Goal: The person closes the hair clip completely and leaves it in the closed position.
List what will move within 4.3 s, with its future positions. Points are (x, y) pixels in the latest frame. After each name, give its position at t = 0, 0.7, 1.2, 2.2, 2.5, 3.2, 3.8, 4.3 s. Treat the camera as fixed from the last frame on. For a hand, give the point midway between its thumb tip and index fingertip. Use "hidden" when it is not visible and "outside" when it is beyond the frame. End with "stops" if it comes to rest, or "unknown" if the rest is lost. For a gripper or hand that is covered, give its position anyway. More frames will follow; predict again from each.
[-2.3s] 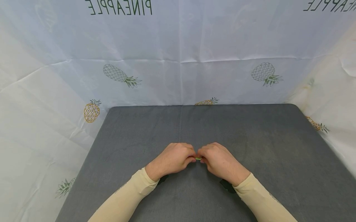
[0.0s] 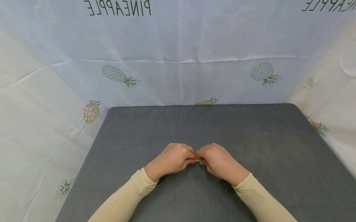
light green clip: (195, 160) (196, 161) (196, 161) (195, 158) (197, 156) (204, 155) stops
light green clip: (199, 160) (199, 162) (198, 162) (198, 159) (200, 157) (214, 151) stops
left hand: (195, 165) (195, 165) (195, 165) (195, 162) (197, 159) (202, 156) (205, 152) (212, 154)
right hand: (200, 163) (200, 163) (200, 163) (199, 162) (200, 159) (217, 153) (219, 155) (216, 155)

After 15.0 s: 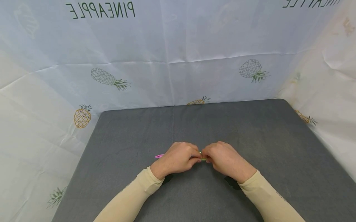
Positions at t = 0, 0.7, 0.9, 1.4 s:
left hand: (202, 162) (202, 161) (202, 161) (192, 155)

